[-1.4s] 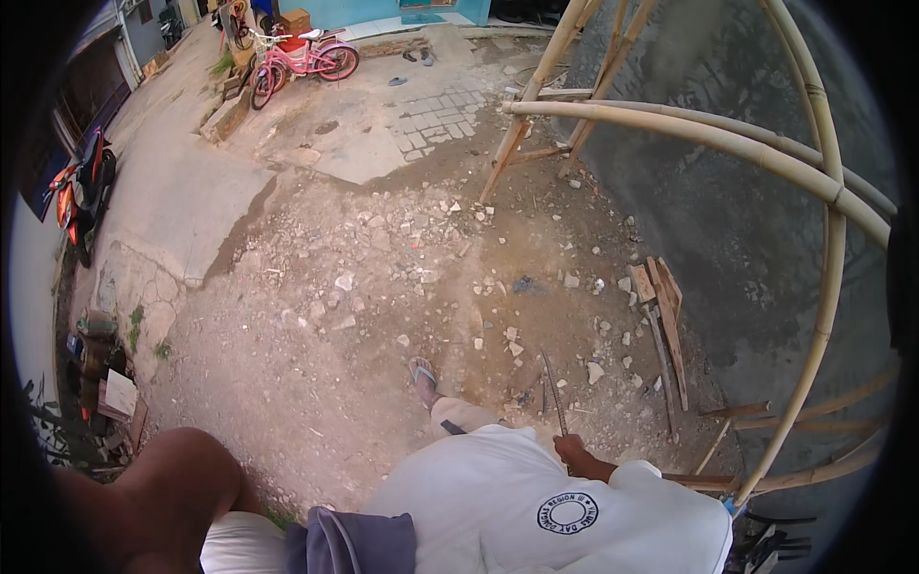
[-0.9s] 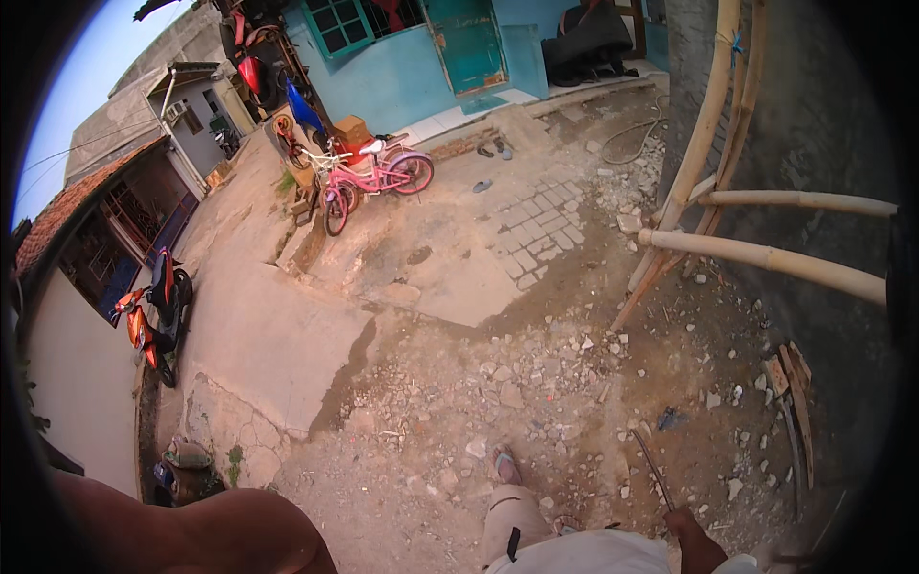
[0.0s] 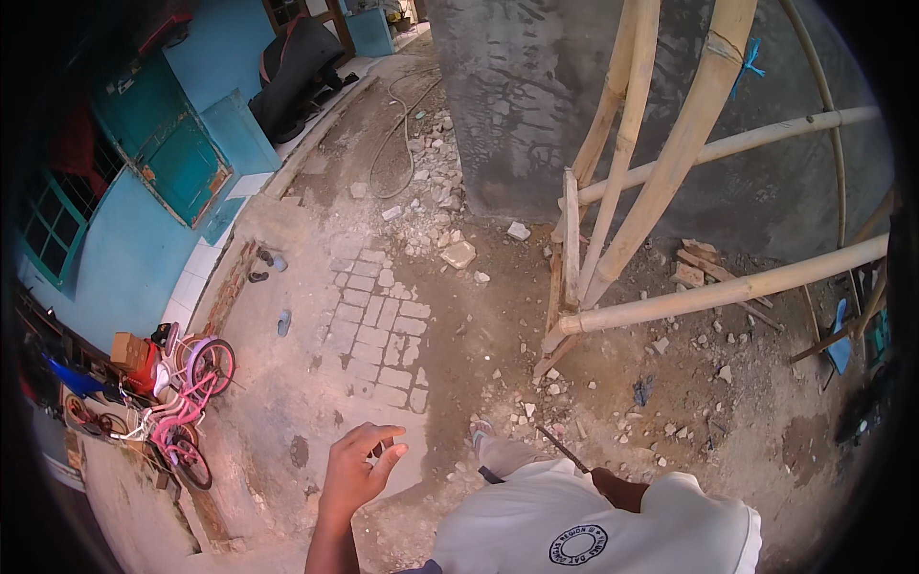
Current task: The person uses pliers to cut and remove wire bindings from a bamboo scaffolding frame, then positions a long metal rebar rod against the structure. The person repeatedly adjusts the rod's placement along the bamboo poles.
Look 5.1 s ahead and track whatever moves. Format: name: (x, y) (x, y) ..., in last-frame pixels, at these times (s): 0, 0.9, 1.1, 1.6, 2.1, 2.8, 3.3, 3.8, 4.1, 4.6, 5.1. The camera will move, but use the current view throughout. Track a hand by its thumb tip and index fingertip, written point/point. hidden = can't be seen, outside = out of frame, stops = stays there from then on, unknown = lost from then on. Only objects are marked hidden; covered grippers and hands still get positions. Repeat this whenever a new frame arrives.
long ribbed metal rebar rod: (564, 451) (494, 271) (518, 203) (478, 102) (511, 179) (451, 276) (454, 401) (548, 501) (628, 489) (783, 393) (790, 300)
left hand: (404, 452)/(399, 439) (377, 195)/(378, 196) (419, 170)/(423, 171) (464, 68)/(483, 81) (511, 131)/(511, 142) (489, 261)/(485, 266) (495, 374)/(496, 377) (576, 448)/(574, 449) (624, 433)/(623, 435) (764, 323)/(767, 335) (796, 302)/(802, 312)
right hand: (592, 487)/(585, 481) (482, 311)/(487, 334) (484, 253)/(483, 275) (464, 162)/(466, 174) (413, 258)/(404, 267) (342, 338)/(339, 345) (317, 495)/(314, 501) outside outside unknown

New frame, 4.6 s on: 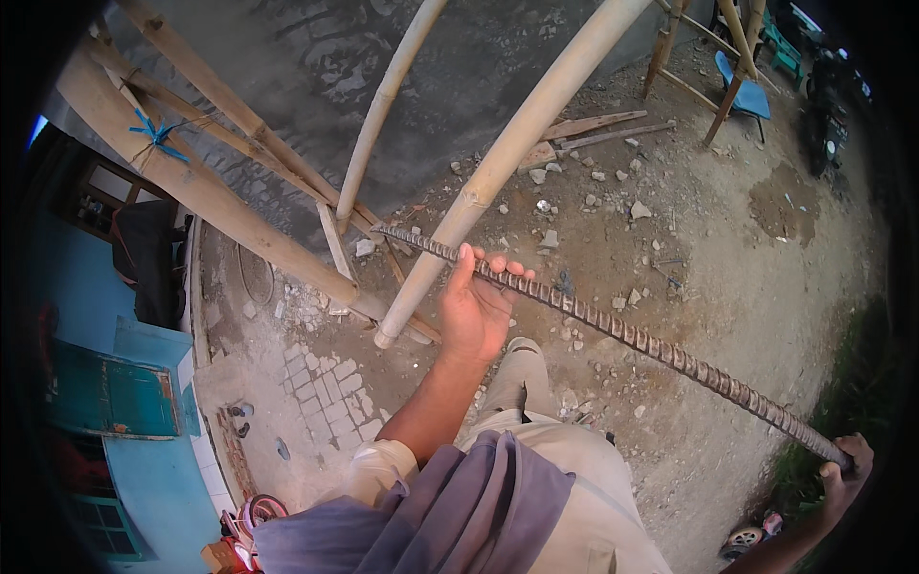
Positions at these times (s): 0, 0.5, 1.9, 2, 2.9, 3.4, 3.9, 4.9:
long ribbed metal rebar rod: (574, 309) (485, 190) (449, 305) (440, 301) (400, 301) (394, 302) (452, 271) (505, 313)
left hand: (466, 253)/(482, 261) (489, 190)/(516, 189) (421, 284)/(434, 288) (410, 279)/(423, 283) (379, 274)/(385, 277) (372, 278)/(375, 283) (434, 295)/(406, 273) (412, 281)/(397, 267)

